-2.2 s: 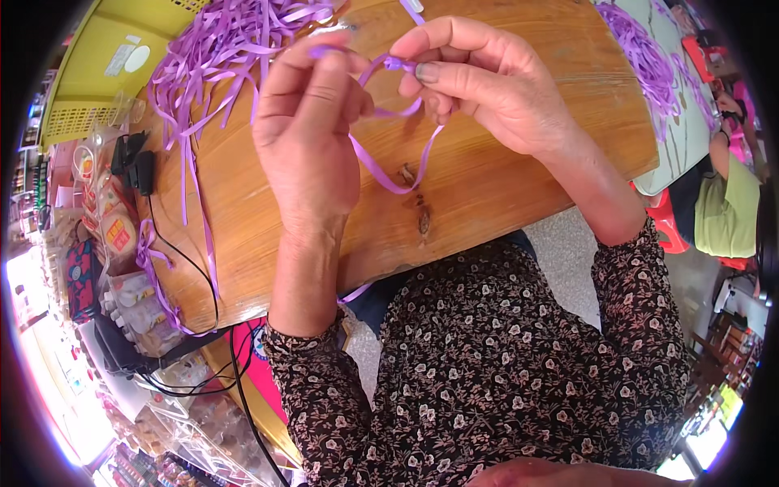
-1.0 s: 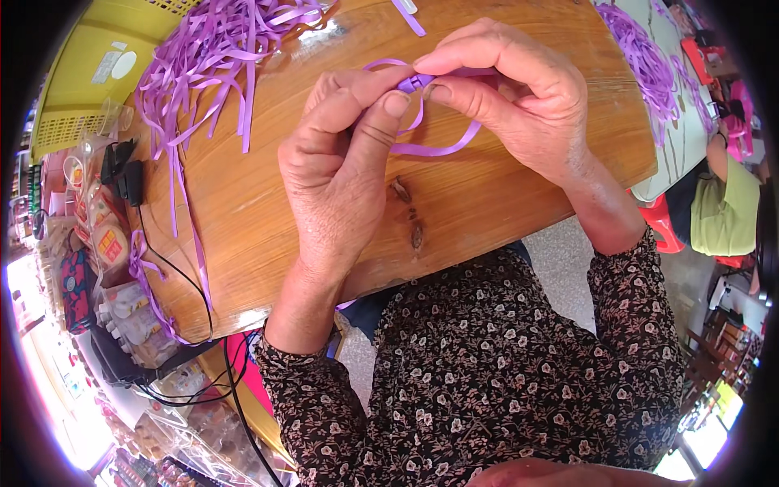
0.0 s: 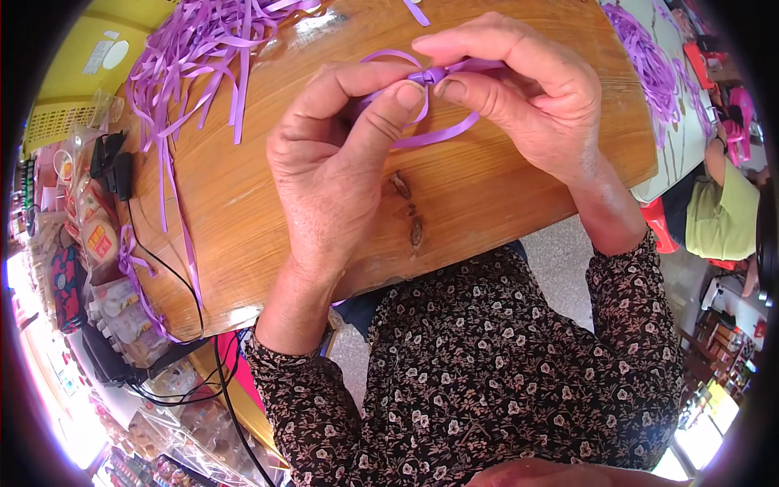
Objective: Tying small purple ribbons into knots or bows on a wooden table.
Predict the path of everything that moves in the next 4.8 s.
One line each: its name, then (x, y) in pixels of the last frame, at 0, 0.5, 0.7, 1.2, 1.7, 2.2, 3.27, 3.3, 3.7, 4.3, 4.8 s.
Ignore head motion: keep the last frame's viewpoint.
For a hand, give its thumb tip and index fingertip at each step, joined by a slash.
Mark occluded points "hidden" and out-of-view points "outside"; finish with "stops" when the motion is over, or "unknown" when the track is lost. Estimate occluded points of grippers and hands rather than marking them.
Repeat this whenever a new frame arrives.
purple satin ribbon: (430, 75) (420, 82) (426, 86) (433, 106) (441, 114) (416, 81) (564, 20) (575, 13) hidden hidden hidden
left hand: (404, 97)/(403, 73) (403, 97)/(396, 80) (409, 103)/(405, 86) (412, 117)/(416, 103) (423, 121)/(423, 105) (406, 101)/(398, 92) (356, 93)/(357, 73) (361, 95)/(362, 74) (356, 88)/(361, 75) (390, 75)/(389, 72) (418, 83)/(410, 86)
right hand: (449, 94)/(447, 66) (443, 92)/(435, 67) (448, 95)/(443, 69) (466, 107)/(459, 81) (444, 114)/(453, 110) (498, 110)/(457, 74) (615, 41)/(611, 21) (639, 42)/(635, 23) (686, 34)/(690, 27) outside (251, 37)/(262, 26)

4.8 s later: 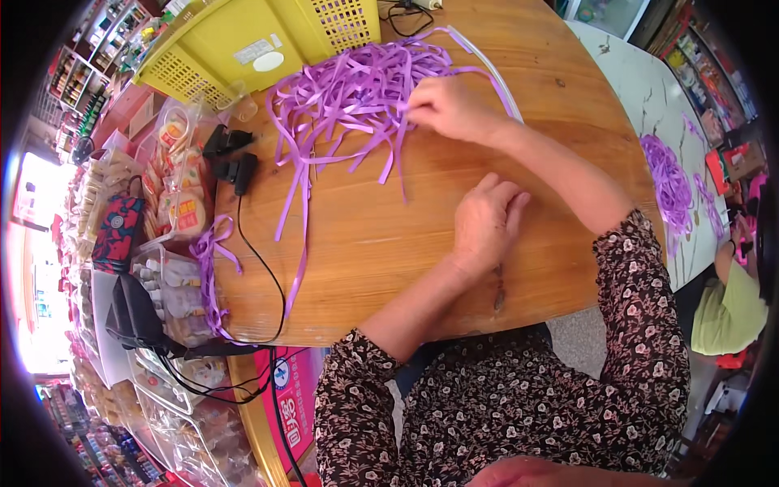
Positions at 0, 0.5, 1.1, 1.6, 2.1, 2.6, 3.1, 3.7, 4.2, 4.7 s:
purple satin ribbon: (403, 128) (493, 170) (532, 191) (522, 185) (491, 197) (500, 194) (524, 185) (524, 180) (512, 178) (502, 197)
left hand: (521, 197)/(515, 198) (480, 170)/(479, 158) (523, 202)/(520, 196) (506, 174)/(510, 148) (515, 198)/(515, 193) (519, 192)/(515, 164) (510, 196)/(514, 185) (520, 194)/(520, 183) (518, 192)/(515, 186) (522, 194)/(517, 190)
right hand: (411, 118)/(418, 111) (546, 177)/(537, 180) (557, 191)/(550, 191) (545, 194)/(539, 185) (548, 186)/(547, 176) (529, 209)/(529, 190) (550, 182)/(546, 173) (535, 191)/(522, 177) (524, 193)/(518, 178) (523, 197)/(523, 183)

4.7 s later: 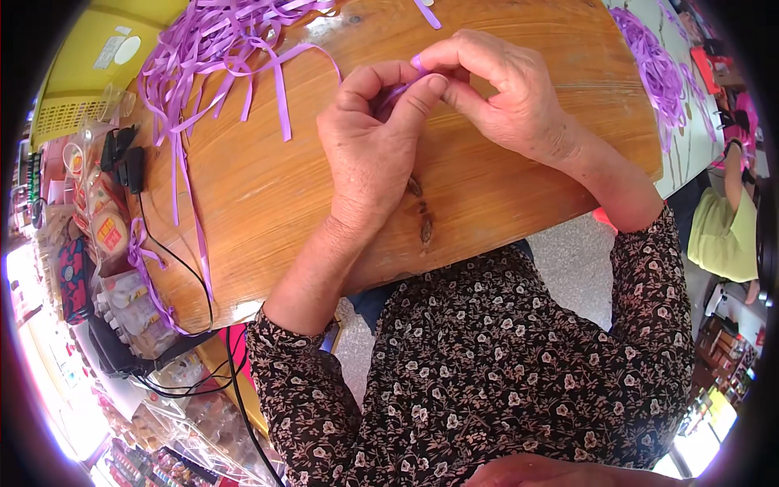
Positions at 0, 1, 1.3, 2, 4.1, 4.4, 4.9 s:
purple satin ribbon: (399, 89) (430, 86) (393, 99) (421, 83) (442, 82) stops
left hand: (429, 77)/(423, 73) (425, 83)/(426, 82) (418, 92)/(421, 89) (431, 89)/(422, 83) (440, 95)/(438, 77) (429, 93)/(427, 80) (425, 88)/(422, 81)
right hand: (435, 81)/(426, 61) (462, 96)/(435, 70) (465, 94)/(434, 77) (457, 89)/(456, 75) (471, 93)/(464, 82) (471, 78)/(466, 72) (482, 52)/(468, 42)

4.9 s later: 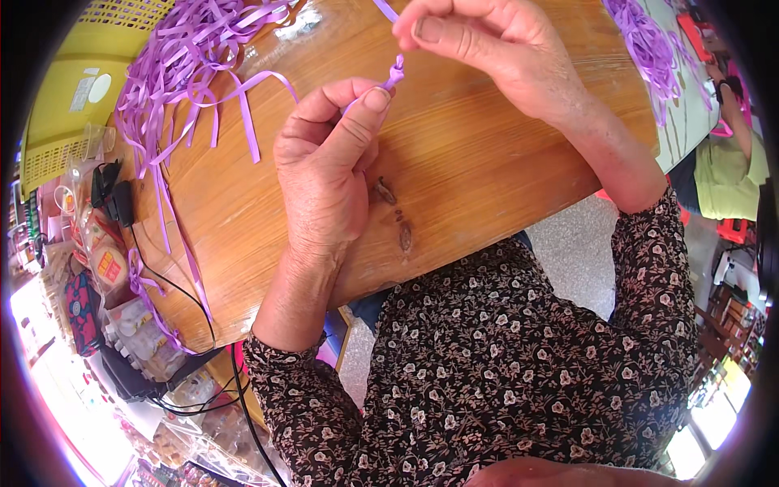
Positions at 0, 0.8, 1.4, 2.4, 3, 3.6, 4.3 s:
purple satin ribbon: (392, 80) (379, 82) (365, 75) (336, 82) (307, 47) (269, 180) (368, 40)
left hand: (378, 95)/(374, 89) (361, 100)/(353, 91) (345, 95)/(341, 89) (128, 152)/(82, 174) (257, 80)/(245, 62) (364, 53)/(365, 55) (353, 58)/(352, 54)
right hand: (427, 48)/(410, 40) (439, 49)/(419, 41) (401, 105)/(372, 60) (418, 62)/(403, 61) (439, 18)/(427, 11) (429, 47)/(426, 33) outside

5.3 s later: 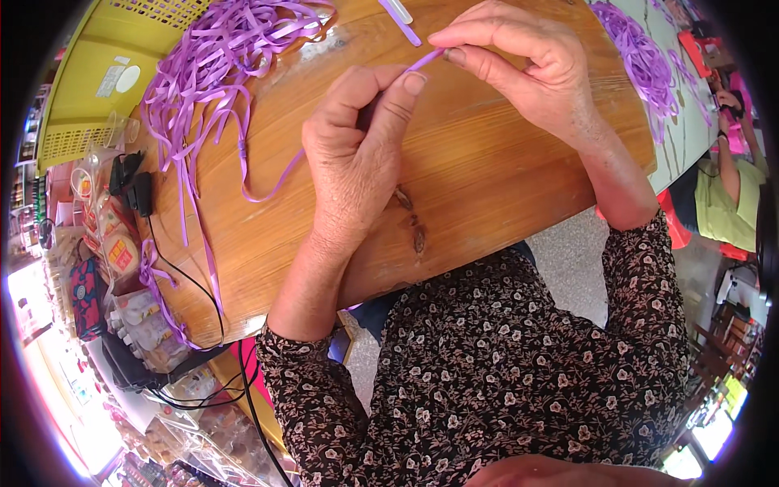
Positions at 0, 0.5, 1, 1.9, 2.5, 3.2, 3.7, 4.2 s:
purple satin ribbon: (296, 161) (284, 166) (294, 163) (302, 167) (304, 164) (307, 171) (318, 163) (405, 186)
left hand: (410, 85)/(409, 85) (395, 80)/(390, 77) (402, 77)/(400, 64) (403, 87)/(406, 81) (400, 85)/(403, 76) (397, 90)/(404, 82) (414, 92)/(419, 86) (415, 97)/(418, 93)
right hand: (458, 52)/(450, 44) (450, 105)/(434, 92) (437, 78)/(409, 60) (426, 92)/(412, 71) (435, 88)/(431, 76) (437, 93)/(430, 85) (448, 84)/(443, 85) (439, 80)/(422, 79)

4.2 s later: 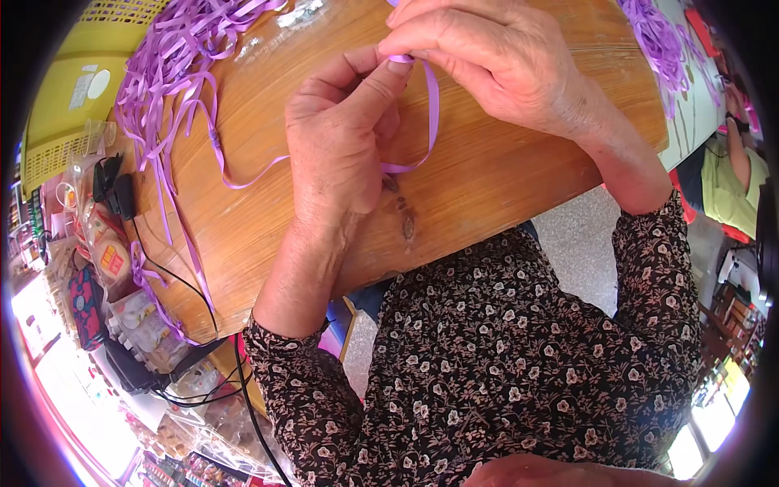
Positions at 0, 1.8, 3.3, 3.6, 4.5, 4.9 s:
purple satin ribbon: (389, 168) (386, 161) (401, 153) (400, 180) (392, 173) (388, 185)
left hand: (398, 62)/(403, 57) (374, 54)/(391, 37) (414, 59)/(415, 39) (400, 64)/(412, 48) (399, 66)/(400, 64) (419, 78)/(421, 66)
right hand: (425, 41)/(403, 40) (416, 35)/(408, 30) (440, 53)/(438, 44) (438, 67)/(430, 56) outside (432, 46)/(388, 28)

